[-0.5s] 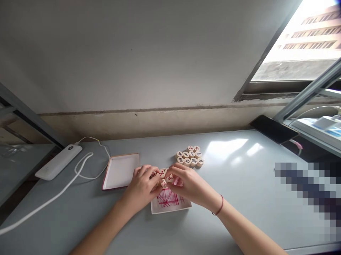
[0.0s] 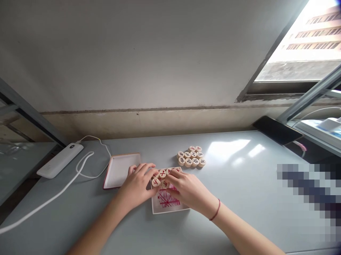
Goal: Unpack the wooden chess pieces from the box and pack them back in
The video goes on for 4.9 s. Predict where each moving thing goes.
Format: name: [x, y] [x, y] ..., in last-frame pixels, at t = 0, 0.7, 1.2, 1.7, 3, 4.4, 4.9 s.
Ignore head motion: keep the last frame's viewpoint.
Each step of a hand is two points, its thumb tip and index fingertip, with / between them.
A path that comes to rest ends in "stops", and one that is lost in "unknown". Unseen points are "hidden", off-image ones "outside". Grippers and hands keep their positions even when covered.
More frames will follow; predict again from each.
round wooden chess piece, red character: [192, 149] [191, 148] [190, 147] [173, 170] [173, 180] stops
left hand: [157, 184]/[158, 176] [159, 185]/[161, 174] [161, 186]/[163, 171] [171, 175]/[177, 164] [170, 181]/[174, 182] [167, 187]/[171, 169] [166, 187]/[170, 170]
right hand: [168, 187]/[166, 185] [183, 154]/[184, 154] [189, 149]/[188, 147] [170, 172]/[169, 166] [179, 174]/[179, 174] [182, 164]/[184, 164] [195, 147]/[197, 148]

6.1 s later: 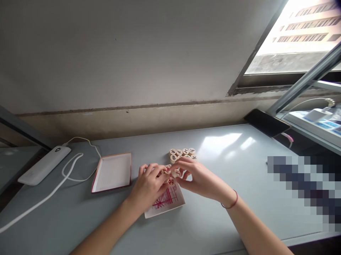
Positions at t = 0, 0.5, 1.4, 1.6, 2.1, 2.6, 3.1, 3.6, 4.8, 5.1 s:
round wooden chess piece, black character: [173, 152] [173, 152] [173, 152] [172, 152] [171, 152] [147, 178] [149, 197] [149, 198] [146, 193] [146, 193]
left hand: [167, 182]/[171, 177] [162, 184]/[166, 166] [161, 189]/[165, 166] [154, 192]/[157, 167] [152, 193]/[151, 167] [147, 185]/[151, 174] [147, 197]/[145, 199] [136, 175]/[138, 178] [138, 176]/[141, 179] [139, 177]/[142, 180]
right hand: [178, 178]/[172, 175] [173, 181]/[172, 182] [176, 155]/[178, 157] [171, 150]/[173, 147] [171, 153]/[171, 153] [145, 182]/[146, 175] [157, 182]/[153, 179] [153, 200]/[151, 198] [176, 153]/[175, 149] [177, 153]/[174, 148]

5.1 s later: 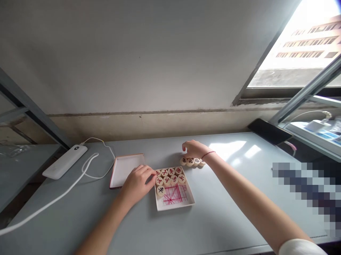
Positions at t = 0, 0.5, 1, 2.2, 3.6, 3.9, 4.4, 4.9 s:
round wooden chess piece, black character: hidden [186, 153] [168, 178] [169, 189] stops
round wooden chess piece, black character: [195, 154] [195, 154] [195, 154] [195, 154] [190, 150] [177, 166] [176, 187] [179, 190]
left hand: [154, 176]/[156, 178] [156, 177]/[158, 180] [168, 184]/[173, 173] [165, 194]/[170, 172] [167, 198]/[168, 173] [175, 182]/[175, 160] [178, 184]/[179, 183] [174, 192]/[173, 170]
right hand: [186, 156]/[183, 152] [182, 152]/[182, 151] [169, 182]/[167, 177] [172, 191]/[172, 190] [186, 152]/[186, 152] [176, 166]/[174, 162] [187, 162]/[185, 159] [186, 189]/[181, 189]

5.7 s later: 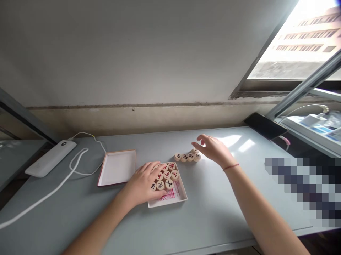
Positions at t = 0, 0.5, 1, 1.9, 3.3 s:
round wooden chess piece, black character: [196, 151] [195, 148] [179, 168] [180, 185] [176, 183]
round wooden chess piece, black character: [177, 156] [177, 156] [177, 156] [177, 156] [172, 160]
left hand: [163, 193]/[166, 166] [168, 187]/[166, 162] [176, 176]/[178, 168] [161, 188]/[164, 173] [160, 193]/[161, 165]
right hand: [192, 145]/[196, 146] [191, 148]/[194, 151] [179, 168]/[175, 162] [181, 190]/[176, 188] [172, 164]/[170, 160]

